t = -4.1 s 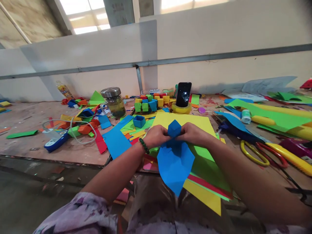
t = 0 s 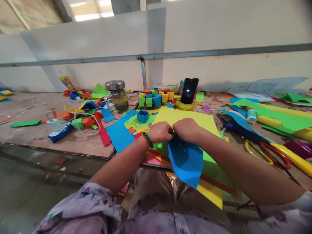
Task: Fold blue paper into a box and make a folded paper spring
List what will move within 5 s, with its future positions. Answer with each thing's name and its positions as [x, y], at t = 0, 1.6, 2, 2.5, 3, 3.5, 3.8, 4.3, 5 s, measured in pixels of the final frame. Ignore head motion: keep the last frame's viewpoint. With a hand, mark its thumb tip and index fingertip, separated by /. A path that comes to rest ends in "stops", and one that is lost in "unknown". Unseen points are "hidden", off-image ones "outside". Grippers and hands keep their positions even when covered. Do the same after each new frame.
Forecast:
creased blue origami paper: [186, 159] [176, 101] [178, 108] [178, 113] [192, 135] [191, 147] [191, 148] [187, 139] [186, 140]
left hand: [172, 136]/[170, 136] [173, 118]/[174, 115] [168, 114]/[170, 115] [164, 121]/[165, 112] [170, 135]/[171, 117] [173, 135]/[174, 137] [174, 135]/[171, 139] [168, 133]/[166, 137] [171, 134]/[175, 137]

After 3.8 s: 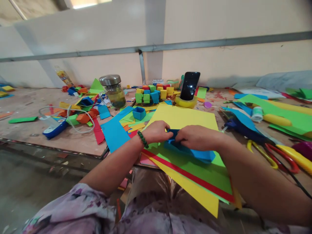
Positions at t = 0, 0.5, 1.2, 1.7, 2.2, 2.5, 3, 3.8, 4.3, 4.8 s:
creased blue origami paper: [188, 149] [184, 139] [183, 140] [181, 139] [177, 119] [174, 122] [174, 126] [177, 136] stops
left hand: [170, 134]/[167, 138] [164, 133]/[162, 136] [167, 133]/[171, 136] [165, 131]/[169, 133] [159, 124]/[168, 105] [156, 125]/[168, 107] [162, 124]/[168, 108] [165, 130]/[169, 122] [160, 131]/[170, 121] [171, 128]/[175, 124]
right hand: [184, 140]/[177, 145] [188, 131]/[189, 131] [181, 137]/[176, 135] [188, 135]/[183, 135] [196, 118]/[192, 114] [194, 120]/[189, 118] [190, 125]/[182, 125] [183, 134]/[178, 133] [178, 126]/[181, 127] [181, 126]/[175, 126]

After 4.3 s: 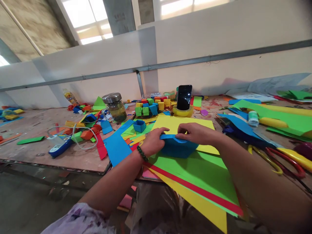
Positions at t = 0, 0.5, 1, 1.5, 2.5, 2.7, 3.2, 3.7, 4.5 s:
creased blue origami paper: [178, 146] [177, 148] [179, 148] [182, 149] [180, 149] [175, 147] [172, 142] [173, 145] [174, 142]
left hand: [160, 141]/[169, 131] [170, 138]/[174, 133] [165, 142]/[172, 134] [165, 143]/[175, 134] [169, 141]/[172, 136] [169, 141]/[174, 135] [166, 138]/[169, 134] [165, 140]/[172, 137] [163, 138]/[169, 135]
right hand: [177, 136]/[179, 136] [179, 136]/[174, 136] [180, 137]/[175, 132] [179, 138]/[176, 135] [179, 138]/[172, 131] [177, 137]/[170, 129] [175, 138]/[172, 127] [178, 136]/[171, 129] [177, 127]/[173, 121]

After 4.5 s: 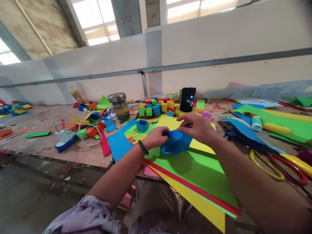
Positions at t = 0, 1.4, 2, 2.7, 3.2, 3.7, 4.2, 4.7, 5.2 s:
creased blue origami paper: [176, 142] [172, 137] [173, 135] [171, 133] [174, 137] [175, 138] [176, 139] [175, 138] [177, 146]
left hand: [166, 138]/[171, 135] [169, 141]/[175, 132] [172, 135]/[169, 136] [171, 138]/[171, 133] [171, 139]/[172, 138] [171, 139]/[171, 141] [171, 140]/[171, 144] [170, 140]/[170, 145] [174, 142]/[172, 146]
right hand: [179, 128]/[176, 122] [174, 136]/[173, 137] [174, 132]/[174, 116] [175, 136]/[174, 124] [175, 134]/[172, 131] [176, 133]/[176, 128] [176, 153]/[173, 152] [175, 155]/[171, 152] [178, 140]/[179, 140]

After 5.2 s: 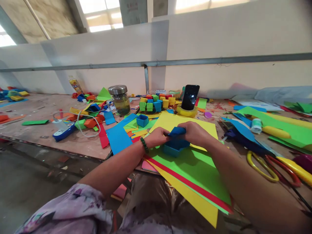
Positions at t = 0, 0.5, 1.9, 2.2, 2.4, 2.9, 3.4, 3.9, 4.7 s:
creased blue origami paper: [176, 142] [176, 143] [171, 128] [171, 131] [170, 129] [171, 128] [168, 131] [170, 135] [171, 137]
right hand: [177, 136]/[178, 137] [177, 140]/[176, 139] [175, 126]/[183, 124] [173, 127]/[180, 127] [172, 127]/[180, 127] [179, 133]/[174, 128] [174, 134]/[170, 132] [179, 136]/[174, 137] [175, 129]/[176, 138]

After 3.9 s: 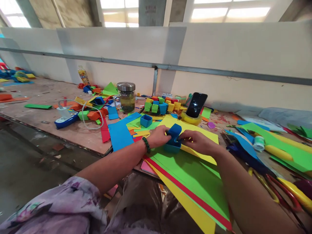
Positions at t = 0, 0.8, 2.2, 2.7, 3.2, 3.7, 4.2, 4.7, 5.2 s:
creased blue origami paper: [173, 139] [174, 141] [173, 142] [172, 143] [172, 131] [178, 143] [177, 143] [174, 136] [176, 145]
left hand: [169, 137]/[171, 139] [172, 136]/[167, 140] [174, 141]/[168, 142] [172, 142]/[170, 143] [173, 125]/[175, 126] [180, 137]/[184, 138] [176, 140]/[186, 142] [173, 135]/[175, 135] [173, 144]/[171, 146]
right hand: [182, 142]/[177, 142] [179, 134]/[178, 143] [183, 138]/[183, 137] [180, 137]/[179, 138] [189, 120]/[180, 127] [183, 130]/[179, 132] [189, 130]/[184, 124] [178, 136]/[175, 137] [180, 145]/[183, 148]

